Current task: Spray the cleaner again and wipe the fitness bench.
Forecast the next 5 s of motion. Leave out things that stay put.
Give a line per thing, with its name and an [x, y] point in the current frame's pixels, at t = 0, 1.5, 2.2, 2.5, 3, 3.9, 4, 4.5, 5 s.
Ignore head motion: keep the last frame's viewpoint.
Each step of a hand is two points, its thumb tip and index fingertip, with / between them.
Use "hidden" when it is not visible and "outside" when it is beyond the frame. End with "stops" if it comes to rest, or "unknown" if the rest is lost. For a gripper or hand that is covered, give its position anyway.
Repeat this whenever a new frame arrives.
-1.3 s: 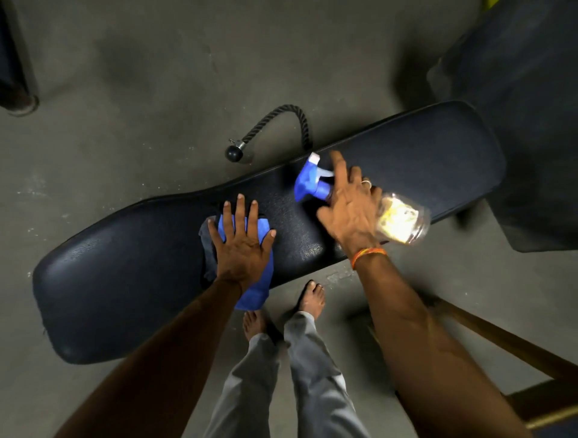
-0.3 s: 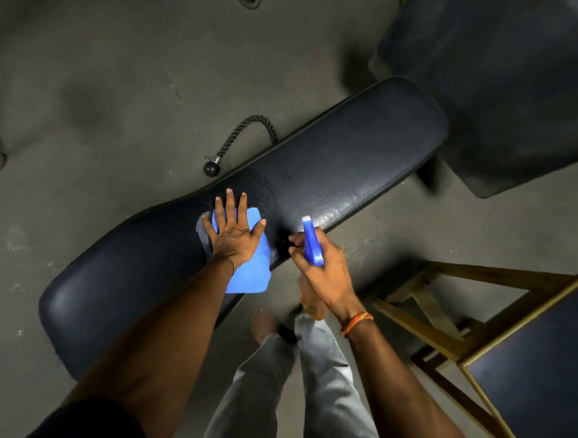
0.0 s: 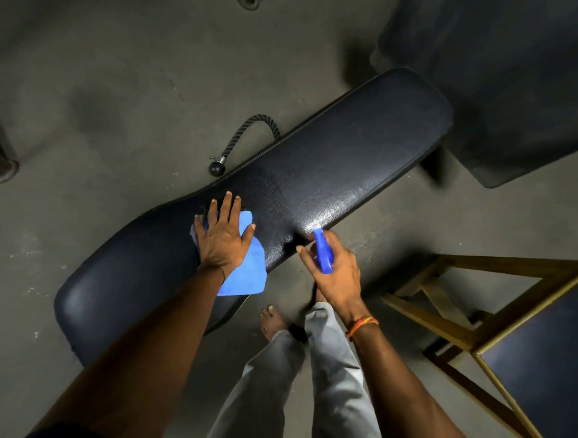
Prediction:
clear spray bottle with blue nozzle: [325, 269] [342, 298] [362, 267] [385, 278] [395, 241] [424, 212] [425, 217] [392, 233] [420, 206]
blue and grey rag: [235, 255] [226, 245] stops
left hand: [252, 225]/[235, 200] [270, 241]/[245, 187] [285, 225]/[257, 174] [325, 199]/[301, 145] [329, 203]/[307, 148] [328, 202]/[306, 151] stops
right hand: [300, 248]/[312, 246] [324, 263]/[331, 269] [351, 220]/[351, 232] [376, 232]/[382, 247] [396, 193]/[393, 211] [433, 161]/[429, 179] [433, 167]/[430, 184] [379, 188]/[380, 201] [439, 151]/[431, 170]

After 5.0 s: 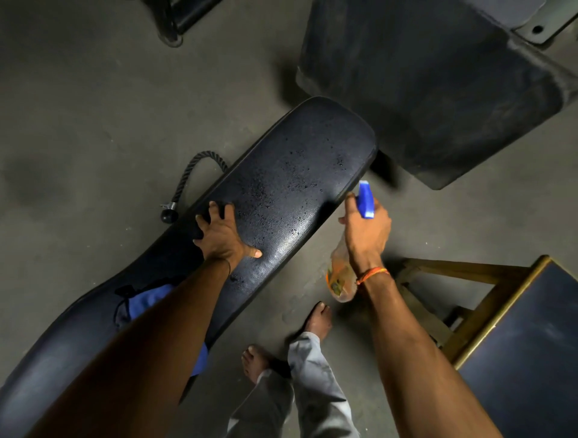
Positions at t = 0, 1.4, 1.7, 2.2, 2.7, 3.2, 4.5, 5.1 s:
clear spray bottle with blue nozzle: [350, 248] [202, 319] [104, 342] [101, 365] [88, 366] stops
blue and grey rag: [159, 314] [159, 314] [159, 314] [164, 329] [174, 301] [201, 263] [244, 255] [258, 243]
left hand: [262, 257]/[231, 207] [191, 360]/[199, 342] [82, 392]/[98, 369] [82, 388]/[71, 381] [128, 340]/[121, 314] [155, 296]/[142, 275] [164, 266]/[143, 250] [163, 266]/[144, 250]
right hand: [351, 193]/[351, 211] [153, 283]/[163, 258] [138, 339]/[138, 315] [140, 359]/[138, 323] [159, 313]/[149, 288] [188, 269]/[176, 243] [233, 265]/[225, 237] [249, 250]/[241, 224]

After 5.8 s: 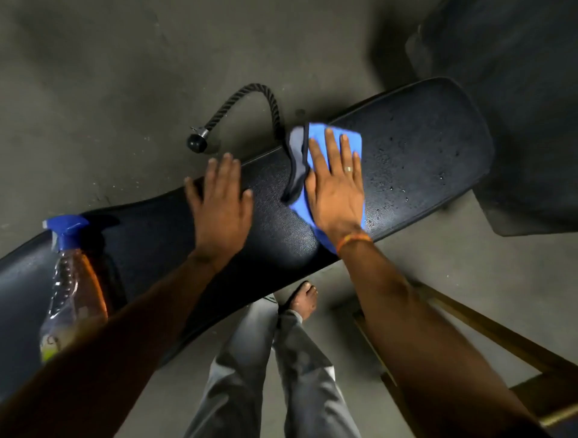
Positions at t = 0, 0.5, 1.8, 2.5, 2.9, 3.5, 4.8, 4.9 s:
blue and grey rag: [326, 182] [337, 185] [370, 138] [381, 197] [441, 167] [417, 168] [397, 159] [385, 148]
left hand: [244, 191]/[232, 161] [279, 168]/[270, 141] [279, 168]/[269, 139] [295, 160]/[283, 134] [335, 151]/[328, 116] [333, 153]/[326, 116] stops
right hand: [312, 174]/[316, 141] [326, 181]/[332, 149] [360, 128]/[377, 100] [373, 200]/[389, 170] [436, 169]/[466, 149] [409, 170]/[435, 146] [390, 160]/[407, 132] [374, 139]/[381, 110]

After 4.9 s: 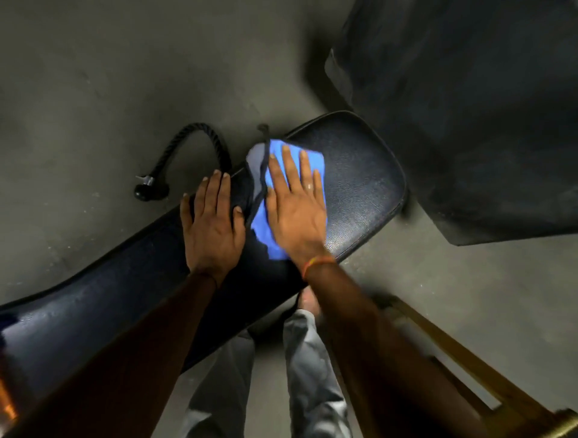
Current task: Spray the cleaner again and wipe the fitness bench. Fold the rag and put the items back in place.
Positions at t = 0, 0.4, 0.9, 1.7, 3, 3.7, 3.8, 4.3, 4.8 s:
blue and grey rag: [285, 197] [335, 195] [274, 227] [199, 265] [75, 359] [68, 395] [69, 395] [2, 433] outside
left hand: [232, 209]/[220, 177] [233, 207]/[220, 177] [295, 212]/[272, 179] [217, 251]/[204, 216] [9, 350]/[71, 329] [30, 371]/[90, 349] [14, 373]/[80, 355] outside outside
right hand: [270, 192]/[275, 159] [325, 196]/[342, 166] [339, 179]/[340, 143] [313, 196]/[332, 166] [85, 357]/[105, 328] [67, 373]/[51, 370] [78, 364]/[64, 361] [71, 370]/[57, 391] outside

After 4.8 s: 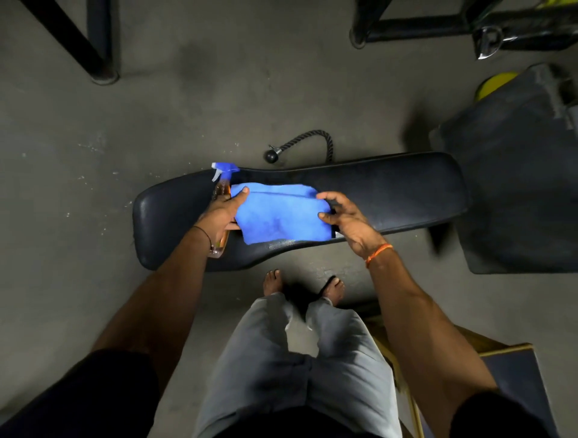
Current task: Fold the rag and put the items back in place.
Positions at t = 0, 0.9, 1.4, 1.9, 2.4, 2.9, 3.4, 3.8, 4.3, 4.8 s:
clear spray bottle with blue nozzle: [219, 203] [219, 203] [219, 203] [219, 203] [217, 204] [232, 206] [313, 201] [428, 310] outside [575, 424]
blue and grey rag: [282, 213] [288, 202] [275, 187] [266, 184] [279, 201] [293, 212] [362, 246] [440, 372] outside outside
left hand: [248, 189]/[243, 190] [252, 199]/[251, 191] [267, 186]/[262, 185] [245, 177]/[251, 173] [230, 199]/[217, 199] [239, 221]/[226, 215] [314, 226]/[311, 213] [435, 362]/[415, 318] outside outside
right hand: [321, 223]/[319, 201] [326, 199]/[329, 192] [286, 191]/[297, 174] [290, 188]/[291, 175] [279, 204]/[290, 200] [297, 204]/[303, 202] [362, 249]/[369, 244] [450, 384]/[452, 366] outside outside

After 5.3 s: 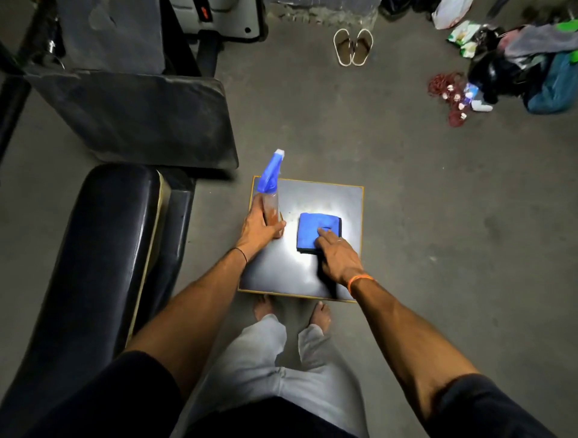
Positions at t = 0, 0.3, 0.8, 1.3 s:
clear spray bottle with blue nozzle: [270, 202] [278, 212] stops
left hand: [284, 226]/[266, 200] [285, 234]/[274, 213] [290, 234]/[274, 210] [284, 249]/[260, 213]
right hand: [328, 260]/[319, 242] [330, 258]/[319, 236] [347, 249]/[336, 240] [342, 248]/[333, 239]

